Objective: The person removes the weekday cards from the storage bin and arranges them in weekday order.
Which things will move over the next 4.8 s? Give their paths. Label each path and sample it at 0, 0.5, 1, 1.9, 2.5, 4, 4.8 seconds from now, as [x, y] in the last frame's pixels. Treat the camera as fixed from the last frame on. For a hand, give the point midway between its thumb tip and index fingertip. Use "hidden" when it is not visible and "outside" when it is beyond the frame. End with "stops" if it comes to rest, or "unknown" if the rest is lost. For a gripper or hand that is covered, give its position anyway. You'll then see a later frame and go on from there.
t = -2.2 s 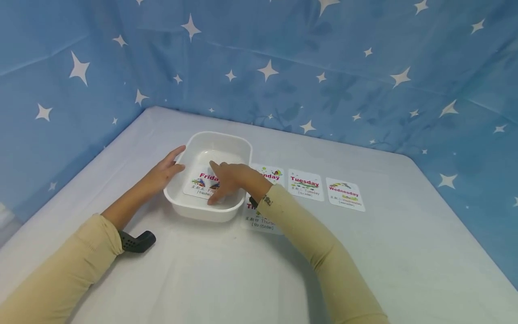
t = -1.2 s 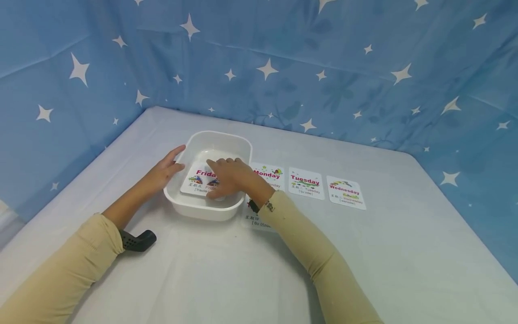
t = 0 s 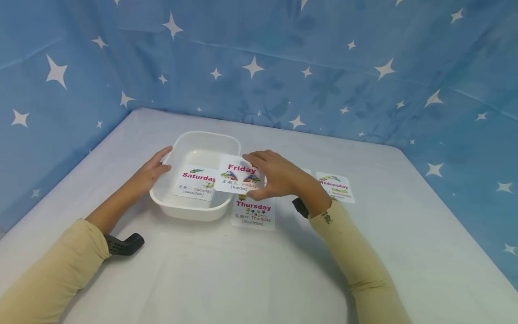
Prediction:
Friday flashcard: [240, 175] [285, 195] [300, 210] stops
right hand: [249, 175] [293, 198] [308, 215] [307, 218] [307, 216] [201, 180] [197, 184]

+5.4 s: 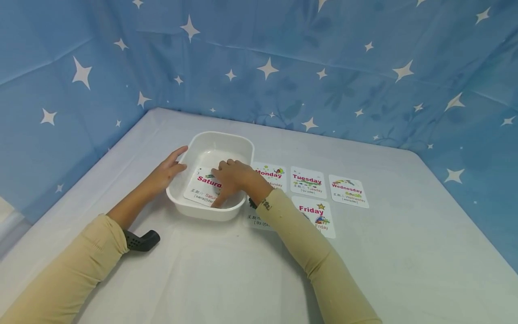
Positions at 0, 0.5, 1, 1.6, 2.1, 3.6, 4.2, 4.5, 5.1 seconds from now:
Saturday flashcard: [208, 187] [212, 185] [210, 190] [210, 188] [209, 189] [270, 178] [343, 203] [353, 211] [358, 221]
right hand: [214, 189] [213, 189] [213, 189] [216, 185] [214, 186] [275, 183] [348, 210] [360, 215] [364, 225]

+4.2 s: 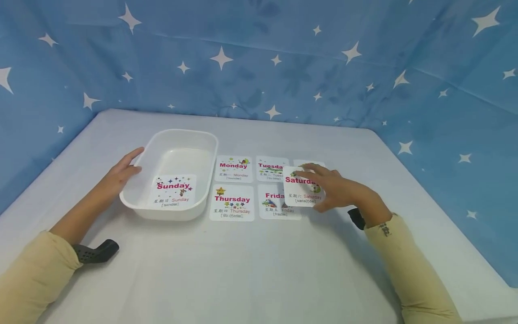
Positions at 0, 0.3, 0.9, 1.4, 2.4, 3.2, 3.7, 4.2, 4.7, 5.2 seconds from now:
Saturday flashcard: [303, 186] [313, 192] [320, 201] stops
right hand: [309, 192] [320, 196] [325, 205] [325, 205] [314, 174] [165, 179] [175, 191] [178, 190] [175, 190] [166, 187]

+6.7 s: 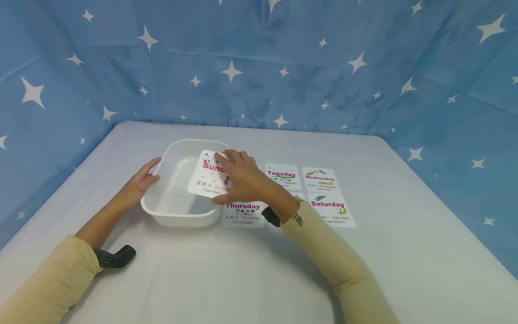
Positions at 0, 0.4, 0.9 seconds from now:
Sunday flashcard: [213, 175] [267, 212] [286, 248]
right hand: [217, 178] [269, 215] [285, 255]

